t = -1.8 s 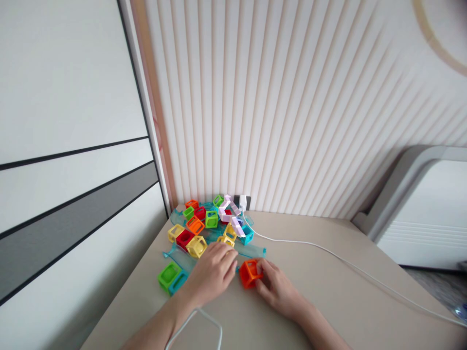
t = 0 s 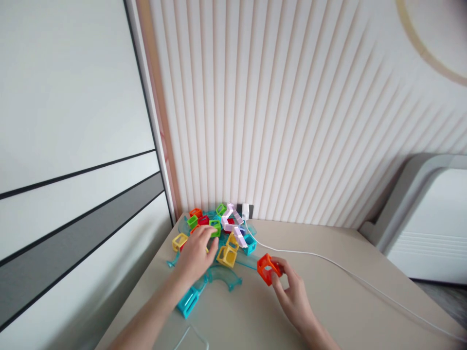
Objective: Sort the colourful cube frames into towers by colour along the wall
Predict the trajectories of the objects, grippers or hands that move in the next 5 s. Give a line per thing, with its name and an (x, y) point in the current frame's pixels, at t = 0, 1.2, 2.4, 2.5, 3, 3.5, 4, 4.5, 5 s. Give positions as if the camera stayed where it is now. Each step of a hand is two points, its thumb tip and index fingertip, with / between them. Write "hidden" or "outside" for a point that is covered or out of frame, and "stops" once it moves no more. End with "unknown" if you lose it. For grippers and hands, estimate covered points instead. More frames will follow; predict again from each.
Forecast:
orange cube frame: (268, 268) (266, 273) (261, 207) (259, 209) (264, 216) (264, 221) (267, 217) (264, 218) (255, 214)
orange cube frame: hidden (203, 229) (248, 217) (246, 220) (245, 227) stops
left hand: (216, 240)/(218, 233) (202, 226)/(207, 219) (253, 224)/(244, 209) (252, 225)/(243, 206) (257, 234)/(251, 211) (254, 229)/(245, 211) (257, 233)/(250, 214) (259, 232)/(252, 213) (246, 229)/(246, 208)
right hand: (273, 270)/(269, 262) (270, 276)/(264, 267) (267, 202)/(260, 202) (265, 206)/(259, 204) (265, 221)/(268, 198) (261, 228)/(260, 202) (264, 221)/(264, 204) (265, 224)/(264, 212) (254, 222)/(255, 201)

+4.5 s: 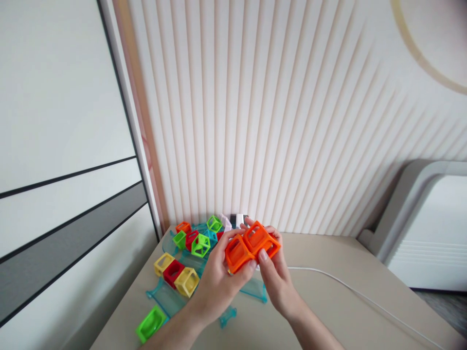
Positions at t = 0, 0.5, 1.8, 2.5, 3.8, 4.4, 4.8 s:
orange cube frame: (261, 240) (251, 234) (248, 230) (239, 239) (298, 213) (279, 214) (271, 216)
orange cube frame: (238, 253) (237, 250) (243, 254) (237, 263) (281, 228) (271, 235) (254, 228)
orange cube frame: (183, 228) (183, 228) (183, 226) (183, 223) (248, 241) (263, 256) (240, 237)
left hand: (255, 260)/(247, 233) (239, 251)/(240, 226) (189, 221)/(186, 218) (189, 222)/(186, 219) (239, 223)/(256, 237) (259, 238)/(263, 234) (257, 240)/(247, 223)
right hand: (263, 248)/(261, 232) (250, 247)/(250, 217) (247, 246)/(243, 222) (239, 254)/(238, 229) (295, 219)/(288, 209) (281, 225)/(271, 217) (270, 231)/(259, 222)

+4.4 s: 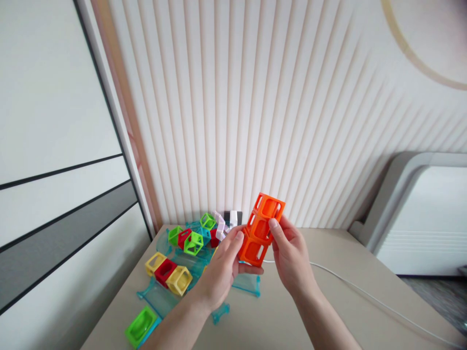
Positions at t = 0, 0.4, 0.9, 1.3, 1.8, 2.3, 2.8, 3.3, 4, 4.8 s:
orange cube frame: (269, 208) (260, 211) (269, 206) (260, 213) (254, 210) (252, 213) (238, 240) (241, 240) (241, 244) (221, 209)
orange cube frame: (260, 229) (244, 224) (256, 223) (248, 231) (237, 225) (244, 234) hidden hidden hidden (229, 232)
orange cube frame: (252, 251) (230, 233) (245, 242) (241, 249) (225, 236) (239, 251) hidden hidden hidden (236, 255)
left hand: (248, 234)/(254, 229) (247, 236)/(238, 219) (248, 240)/(244, 222) (249, 245)/(244, 229) (240, 234)/(231, 224) (243, 242)/(235, 218) (232, 243)/(238, 218) (228, 244)/(239, 219) (230, 244)/(239, 221) (224, 215)/(227, 214)
right hand: (271, 220)/(262, 212) (259, 226)/(249, 217) (270, 220)/(257, 214) (265, 227)/(250, 223) (254, 225)/(240, 219) (256, 229)/(244, 220) (246, 245)/(242, 221) (250, 245)/(245, 221) (252, 244)/(246, 221) (244, 237)/(236, 229)

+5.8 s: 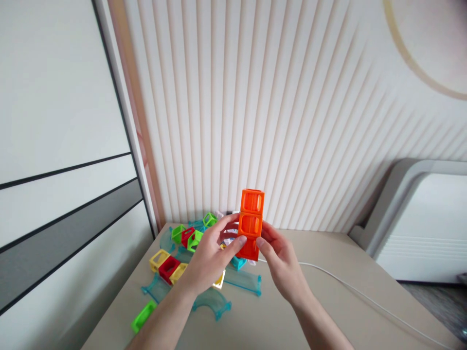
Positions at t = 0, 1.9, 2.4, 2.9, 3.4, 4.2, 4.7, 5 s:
orange cube frame: (252, 202) (347, 223) (340, 218) stops
orange cube frame: (250, 226) (342, 232) (336, 227) stops
orange cube frame: (248, 249) (338, 239) (332, 234) stops
left hand: (246, 234)/(243, 216) (229, 231)/(228, 226) (231, 229)/(228, 226) (225, 261)/(230, 255) (217, 317)/(231, 309) (179, 238)/(185, 229) (186, 249)/(194, 236) (181, 251)/(194, 234)
right hand: (257, 234)/(249, 217) (339, 231)/(345, 230) (333, 227)/(339, 225) (302, 255)/(297, 242) (279, 282)/(264, 271) (209, 249)/(205, 237) (190, 237)/(198, 235) (199, 232)/(199, 237)

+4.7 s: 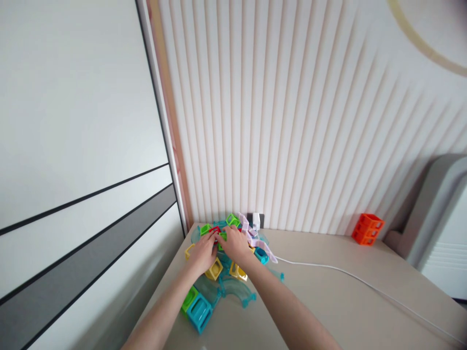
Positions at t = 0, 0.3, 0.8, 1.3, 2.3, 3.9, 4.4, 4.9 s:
red cube frame: (203, 259) (203, 259) (203, 259) (203, 259) (201, 256) (200, 252) (184, 241) (191, 243)
left hand: (213, 243)/(219, 233) (209, 245)/(219, 231) (192, 246)/(195, 236) (201, 246)/(203, 239) (194, 252)/(200, 246) (202, 251)/(203, 241) (180, 240)/(183, 235) (186, 239)/(192, 237)
right hand: (217, 232)/(223, 232) (225, 229)/(224, 233) (218, 240)/(219, 238) (247, 257)/(240, 252) (203, 263)/(203, 260) (206, 259)/(202, 251) (205, 266)/(202, 260) (202, 272)/(203, 268)

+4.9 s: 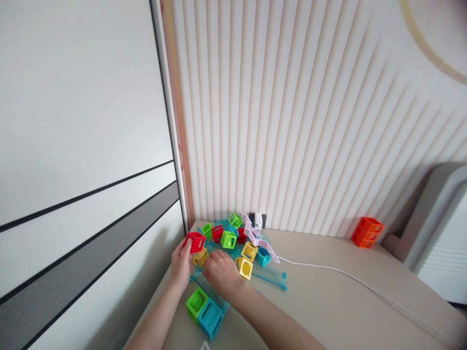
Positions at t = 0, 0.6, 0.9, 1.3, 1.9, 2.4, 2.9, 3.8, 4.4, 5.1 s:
red cube frame: (195, 242) (216, 236) (215, 236) (211, 235) (212, 234) (205, 233) (205, 233) (238, 237) (247, 223) (256, 233)
red cube frame: (217, 233) (218, 233) (219, 232) (219, 232) (223, 231) (221, 229) (221, 229) (246, 234) (254, 221) (263, 229)
red cube frame: (242, 235) hidden hidden hidden hidden hidden hidden (246, 219) (272, 218) (270, 222)
left hand: (190, 238)/(196, 236) (215, 229)/(216, 231) (213, 226)/(216, 228) (210, 224)/(213, 225) (209, 226)/(214, 226) (204, 229)/(208, 226) (205, 230)/(208, 228) (237, 223)/(237, 217) (251, 217)/(250, 212) (266, 237)/(258, 215)
right hand: (205, 272)/(206, 268) (223, 243)/(225, 233) (223, 244)/(224, 236) (229, 242)/(228, 237) (233, 244)/(228, 239) (232, 242)/(227, 235) (221, 246)/(224, 234) (252, 221)/(248, 212) (280, 216)/(273, 210) (280, 226)/(269, 211)

